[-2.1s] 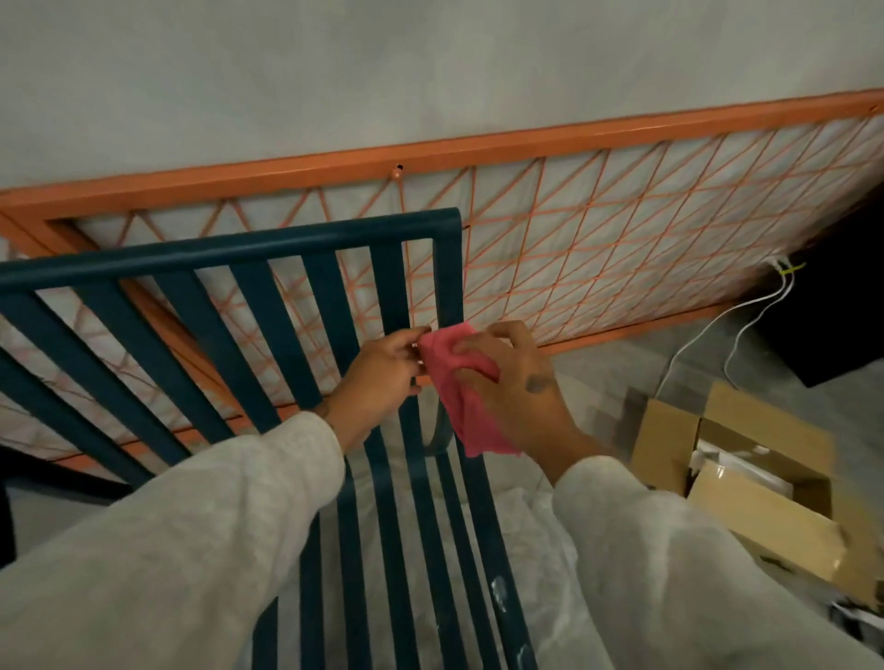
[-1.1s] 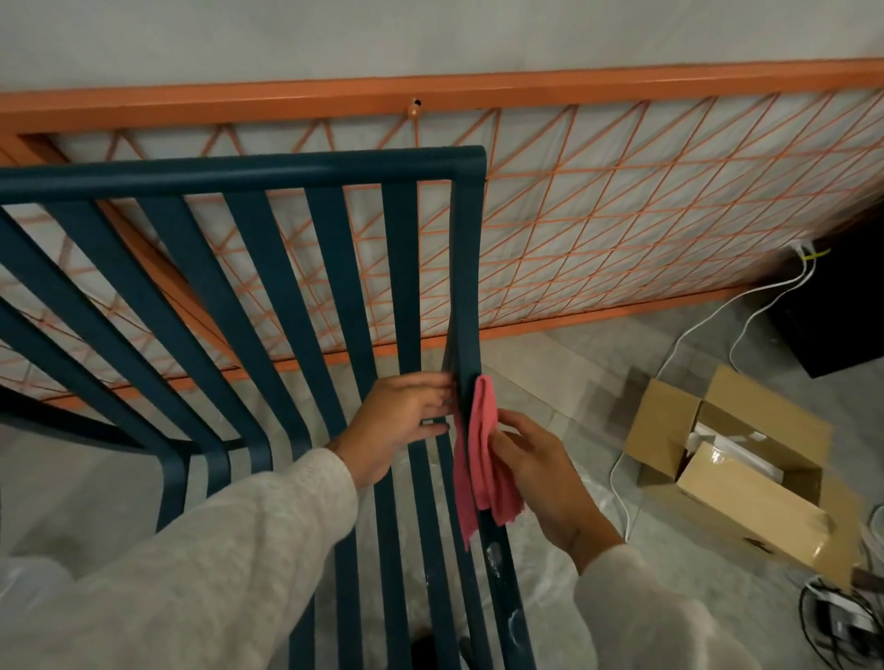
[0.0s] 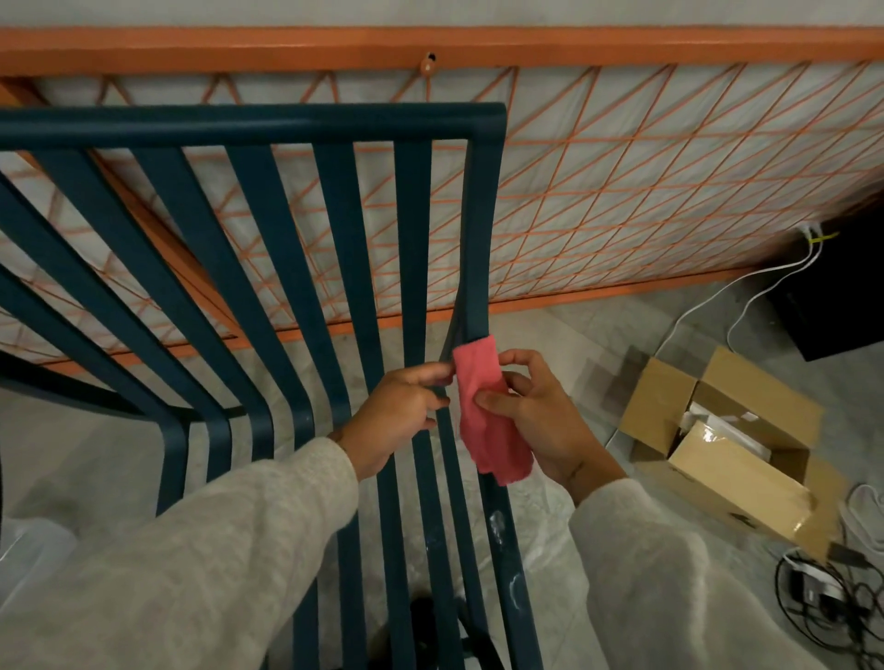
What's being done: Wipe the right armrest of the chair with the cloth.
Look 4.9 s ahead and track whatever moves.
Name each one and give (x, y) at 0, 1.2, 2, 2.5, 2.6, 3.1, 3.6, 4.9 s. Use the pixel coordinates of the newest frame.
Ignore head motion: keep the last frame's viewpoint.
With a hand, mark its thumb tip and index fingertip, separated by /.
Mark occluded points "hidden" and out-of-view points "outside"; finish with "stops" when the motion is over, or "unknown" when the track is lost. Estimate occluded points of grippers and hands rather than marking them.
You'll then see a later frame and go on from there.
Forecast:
pink cloth: (489, 412) (477, 394) (540, 544) (495, 520) (494, 516) (499, 544) (507, 565) (534, 588)
left hand: (443, 401)/(464, 366) (440, 442)/(469, 397) (452, 549)/(479, 503) (443, 594)/(489, 548) (444, 594)/(489, 549) (455, 627)/(499, 571) (452, 645)/(501, 597) (529, 637)/(504, 546)
right hand: (474, 389)/(492, 361) (474, 361)/(484, 356) (549, 518)/(536, 496) (498, 532)/(518, 481) (495, 521)/(521, 475) (486, 529)/(511, 508) (480, 546)/(509, 534) (503, 574)/(523, 540)

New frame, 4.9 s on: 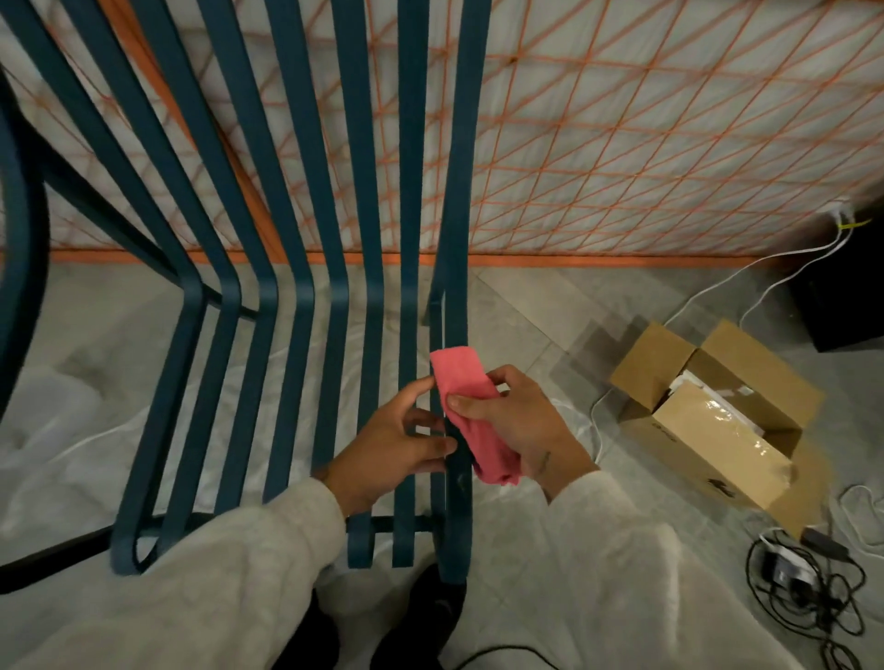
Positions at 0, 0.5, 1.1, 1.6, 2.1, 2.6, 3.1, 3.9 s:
pink cloth: (474, 413) (471, 418) (528, 442) (444, 494) (444, 504) (443, 527) (441, 573) (453, 594)
left hand: (460, 442)/(452, 373) (458, 442)/(447, 376) (445, 434)/(439, 380) (423, 514)/(449, 471) (407, 550)/(449, 520) (404, 564)/(445, 539) (403, 582)/(448, 545) (403, 593)/(455, 563)
right hand: (447, 391)/(473, 379) (438, 398)/(471, 388) (527, 408)/(517, 425) (450, 523)/(451, 482) (448, 530)/(454, 484) (447, 551)/(460, 512) (454, 567)/(475, 529) (456, 567)/(483, 571)

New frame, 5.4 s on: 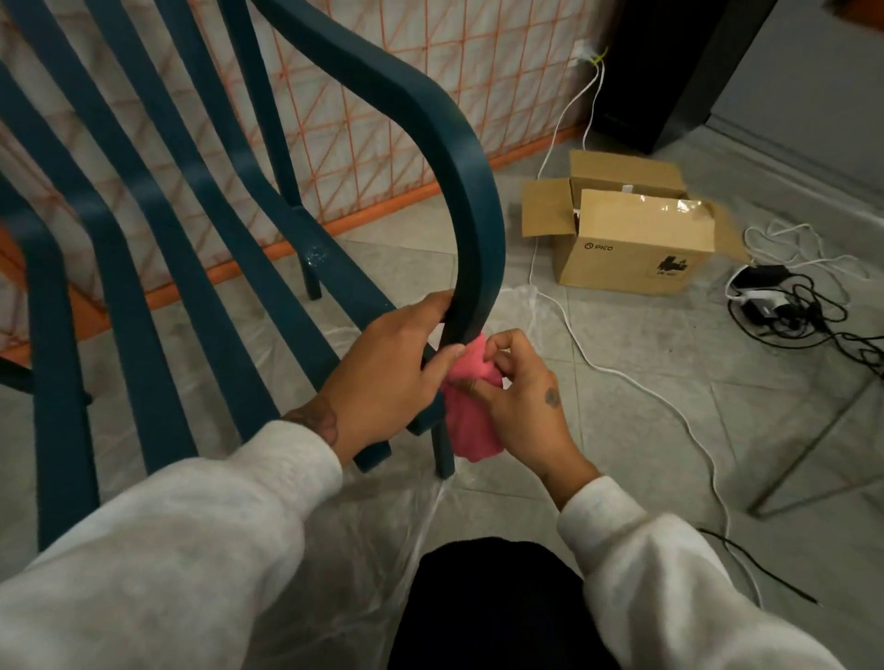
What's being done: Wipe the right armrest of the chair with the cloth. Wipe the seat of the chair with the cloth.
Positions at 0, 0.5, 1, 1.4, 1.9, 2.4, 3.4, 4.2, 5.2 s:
pink cloth: (472, 395) (469, 412) (457, 436) (456, 444) (458, 474) (465, 434) (411, 422) (391, 425) (255, 489)
left hand: (466, 342)/(468, 296) (453, 379)/(445, 361) (438, 436)/(428, 414) (458, 406)/(456, 406) (454, 408)/(446, 401) (455, 407)/(451, 401) (288, 435)/(276, 406) (273, 411)/(261, 400) (102, 565)/(80, 528)
right hand: (455, 372)/(477, 360) (461, 394)/(475, 386) (458, 425)/(465, 421) (456, 434)/(465, 430) (443, 467)/(459, 462) (454, 418)/(468, 420) (392, 400)/(408, 386) (371, 409)/(388, 395) (259, 451)/(229, 453)

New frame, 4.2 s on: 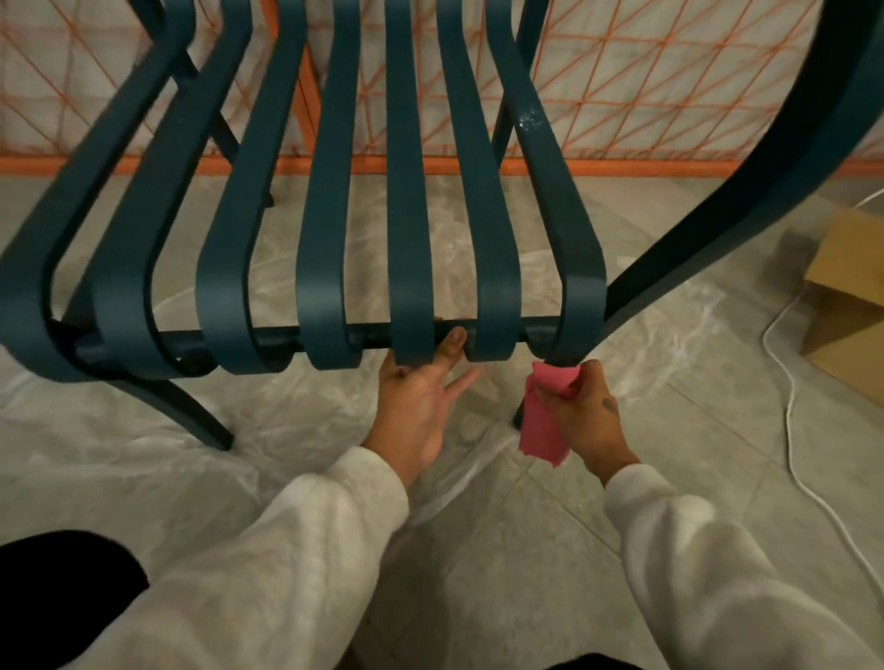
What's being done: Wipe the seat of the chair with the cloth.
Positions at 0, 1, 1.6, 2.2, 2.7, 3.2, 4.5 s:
pink cloth: (547, 410) (407, 397) (351, 408) (187, 417) (114, 433) (154, 443) outside
left hand: (469, 337)/(452, 315) (270, 388)/(267, 344) (146, 403)/(110, 363) (14, 351)/(5, 310) (30, 353)/(21, 304) (47, 345)/(37, 304) outside
right hand: (536, 382)/(560, 378) (428, 365)/(402, 349) (365, 372)/(336, 346) (203, 382)/(169, 372) (123, 397)/(103, 399) (141, 409)/(161, 380) outside

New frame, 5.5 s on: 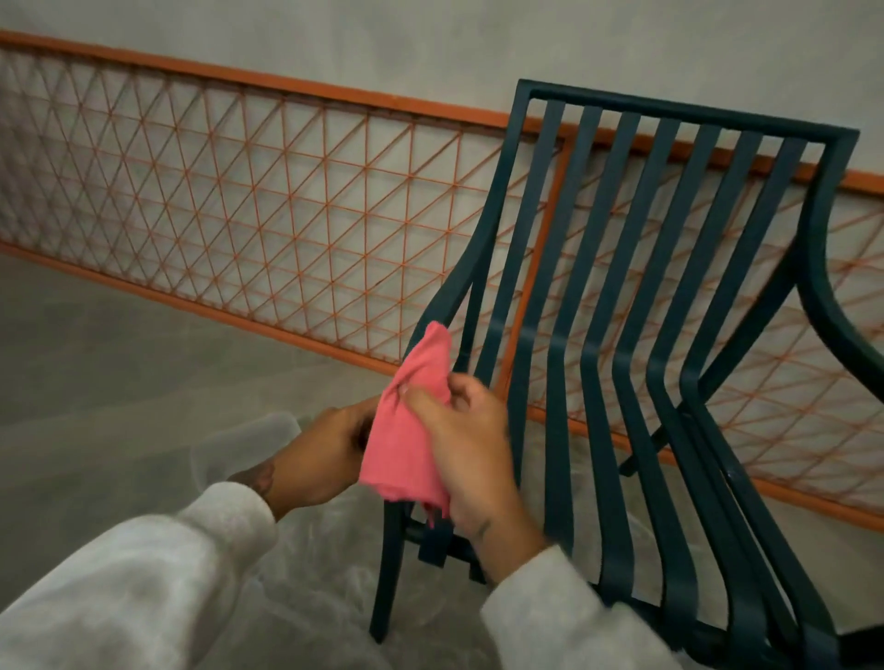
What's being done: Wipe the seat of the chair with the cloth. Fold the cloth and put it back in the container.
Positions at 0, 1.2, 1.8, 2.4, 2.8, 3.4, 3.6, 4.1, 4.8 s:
pink cloth: (412, 421) (460, 427) (548, 461) (630, 485) (629, 484) (653, 453) (657, 447) (673, 434) (685, 459)
left hand: (416, 462)/(428, 419) (409, 471)/(414, 418) (559, 448)/(534, 395) (612, 447)/(621, 421) (603, 423)/(579, 429) (607, 420)/(599, 402) (600, 443)/(590, 412) (597, 382)/(589, 364) (700, 378)/(695, 379)
right hand: (401, 377)/(420, 371) (478, 401)/(463, 382) (577, 419)/(528, 400) (658, 440)/(605, 424) (665, 431)/(635, 432) (752, 409)/(719, 390) (758, 399)/(737, 386) (743, 380)/(732, 376) (704, 433)/(701, 382)

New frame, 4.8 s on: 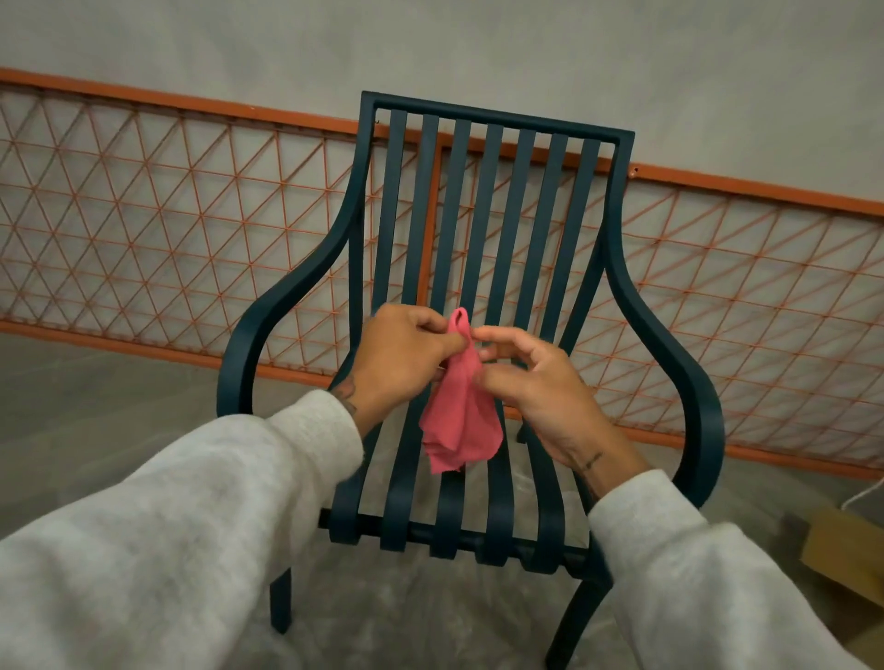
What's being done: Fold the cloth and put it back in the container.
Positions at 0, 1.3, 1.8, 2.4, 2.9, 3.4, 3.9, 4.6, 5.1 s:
pink cloth: (460, 401) (470, 387) (459, 389) (425, 361) (477, 358) (503, 392) (496, 358) (499, 353) (477, 355)
left hand: (465, 335)/(465, 337) (408, 301)/(398, 294) (482, 288)/(493, 294) (460, 264)/(468, 261) (414, 263)/(424, 272) (470, 393)/(448, 304) (446, 362)/(428, 267) (432, 293)/(431, 294) (418, 293)/(418, 301)
right hand: (470, 378)/(466, 338) (590, 338)/(574, 330) (487, 307)/(487, 311) (486, 374)/(489, 374) (525, 310)/(539, 248) (545, 306)/(561, 274) (552, 370)/(600, 251) (584, 336)/(578, 331) (554, 340)/(534, 343)

